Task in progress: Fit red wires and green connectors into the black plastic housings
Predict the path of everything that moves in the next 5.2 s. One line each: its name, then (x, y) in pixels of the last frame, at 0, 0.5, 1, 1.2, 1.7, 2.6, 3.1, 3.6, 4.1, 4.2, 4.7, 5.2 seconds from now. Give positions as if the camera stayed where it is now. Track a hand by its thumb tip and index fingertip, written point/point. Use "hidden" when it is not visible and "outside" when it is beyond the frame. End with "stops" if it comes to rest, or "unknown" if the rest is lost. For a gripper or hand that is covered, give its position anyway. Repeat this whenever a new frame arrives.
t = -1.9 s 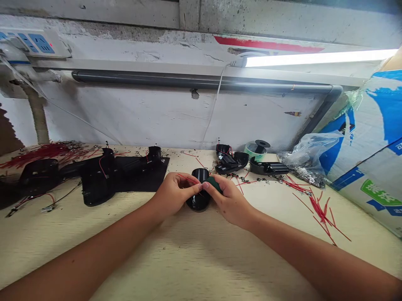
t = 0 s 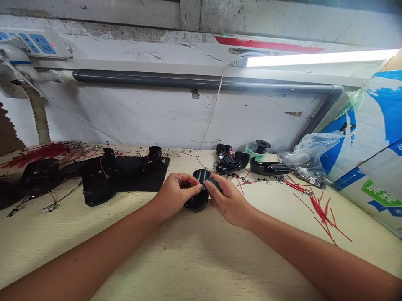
small green tool: (214, 183) (215, 182) (214, 181) (214, 181) (223, 178) (220, 184) stops
left hand: (207, 188)/(201, 189) (209, 186)/(203, 189) (208, 185)/(202, 188) (209, 185)/(203, 188) (206, 183)/(201, 187) (199, 179)/(198, 183) (201, 182)/(200, 186) (200, 185)/(200, 190) (205, 184)/(202, 186) (207, 188)/(204, 186) (204, 188)/(205, 186) (197, 173)/(194, 173)
right hand: (205, 180)/(205, 189) (203, 181)/(207, 189) (203, 180)/(208, 189) (203, 181)/(208, 189) (214, 176)/(211, 171) (207, 180)/(207, 183) stops

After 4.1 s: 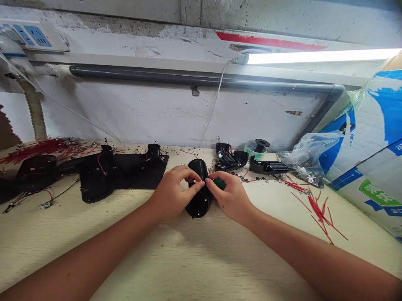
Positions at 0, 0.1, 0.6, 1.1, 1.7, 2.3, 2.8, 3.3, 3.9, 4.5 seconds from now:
small green tool: (219, 182) (219, 182) (219, 183) (219, 183) (219, 182) (219, 183) (218, 183) (219, 183) (220, 181) (210, 178)
left hand: (204, 182)/(201, 184) (205, 186)/(202, 185) (202, 186)/(204, 184) (196, 171)/(193, 171) (198, 178)/(200, 178) (200, 181)/(199, 183) (200, 182)/(200, 187) (202, 181)/(200, 184) (201, 176)/(204, 175) (198, 178)/(202, 183)
right hand: (204, 179)/(207, 184) (205, 179)/(207, 184) (205, 179)/(207, 184) (205, 179)/(207, 185) (205, 178)/(207, 183) (204, 179)/(207, 185) (204, 180)/(208, 187) (204, 180)/(207, 187) (207, 175)/(207, 181) (210, 173)/(212, 172)

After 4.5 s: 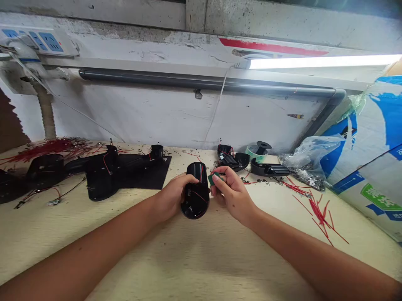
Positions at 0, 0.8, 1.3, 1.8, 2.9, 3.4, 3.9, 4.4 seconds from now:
small green tool: (212, 179) (213, 181) (213, 181) (214, 182) (209, 192) stops
left hand: (200, 179)/(204, 184) (208, 188)/(204, 175) (201, 188)/(205, 178) (204, 184)/(205, 177) stops
right hand: (213, 174)/(214, 173) (210, 179)/(208, 181) (209, 178)/(207, 179) (211, 177)/(215, 189) (202, 183)/(212, 198) (202, 184)/(212, 198) (205, 180)/(216, 195) (204, 180)/(216, 197)

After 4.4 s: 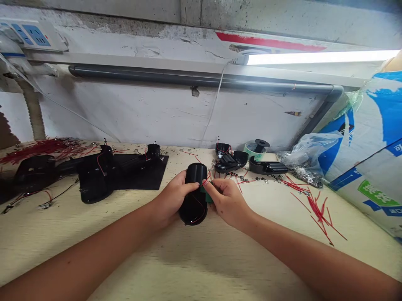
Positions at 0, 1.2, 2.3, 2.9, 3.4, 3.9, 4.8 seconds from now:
black plastic housing with red wire: (194, 194) (199, 193) (206, 176) (204, 180) (205, 180) (206, 178) (206, 175)
small green tool: (207, 194) (219, 187) hidden hidden hidden hidden hidden
left hand: (203, 182)/(204, 176) (206, 180)/(207, 174) (192, 174)/(197, 173) (193, 181)/(201, 184) (193, 184)/(201, 184) (204, 175)/(199, 181) (196, 173)/(198, 174)
right hand: (202, 180)/(215, 197) (214, 172)/(220, 188) (212, 169)/(213, 183) (210, 172)/(208, 186) (210, 173)/(209, 186) (209, 174)/(211, 186) (213, 169)/(213, 181)

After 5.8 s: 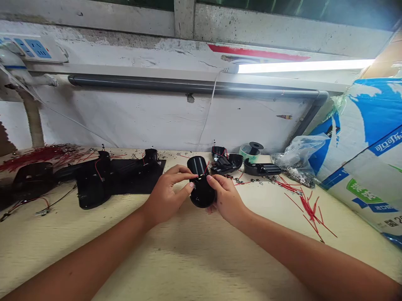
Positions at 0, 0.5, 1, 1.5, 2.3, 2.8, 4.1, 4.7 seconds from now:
left hand: (193, 182)/(201, 178) (193, 186)/(201, 183) (190, 188)/(202, 183) (191, 187)/(203, 184) (197, 180)/(196, 185) (200, 181)/(200, 182) (197, 178)/(197, 179) (200, 183)/(199, 185)
right hand: (206, 176)/(208, 186) (206, 177)/(208, 187) (206, 177)/(207, 187) (205, 178)/(208, 187) (200, 182)/(202, 190) (201, 182)/(204, 191) (196, 188)/(197, 197) (196, 192)/(198, 202)

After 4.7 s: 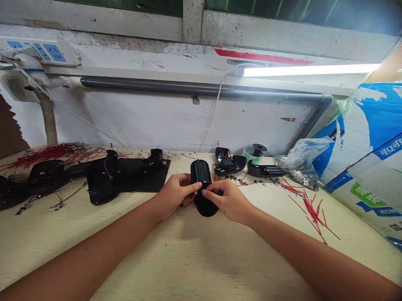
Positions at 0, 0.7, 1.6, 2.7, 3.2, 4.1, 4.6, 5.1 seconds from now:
black plastic housing with red wire: (203, 187) (189, 173) (193, 176) hidden hidden hidden hidden hidden
small green tool: hidden (225, 190) (222, 198) hidden hidden hidden hidden hidden
black plastic housing: (266, 171) (266, 171) (266, 171) (266, 171) (266, 171) (265, 170) (267, 161) (199, 205)
left hand: (206, 183)/(204, 185) (190, 168)/(186, 164) (194, 170)/(189, 167) (182, 164)/(191, 167) (185, 167)/(192, 168) (190, 175)/(191, 175) (191, 176)/(193, 176) (206, 191)/(208, 178)
right hand: (201, 191)/(203, 201) (212, 189)/(209, 181) (204, 198)/(200, 188) unknown

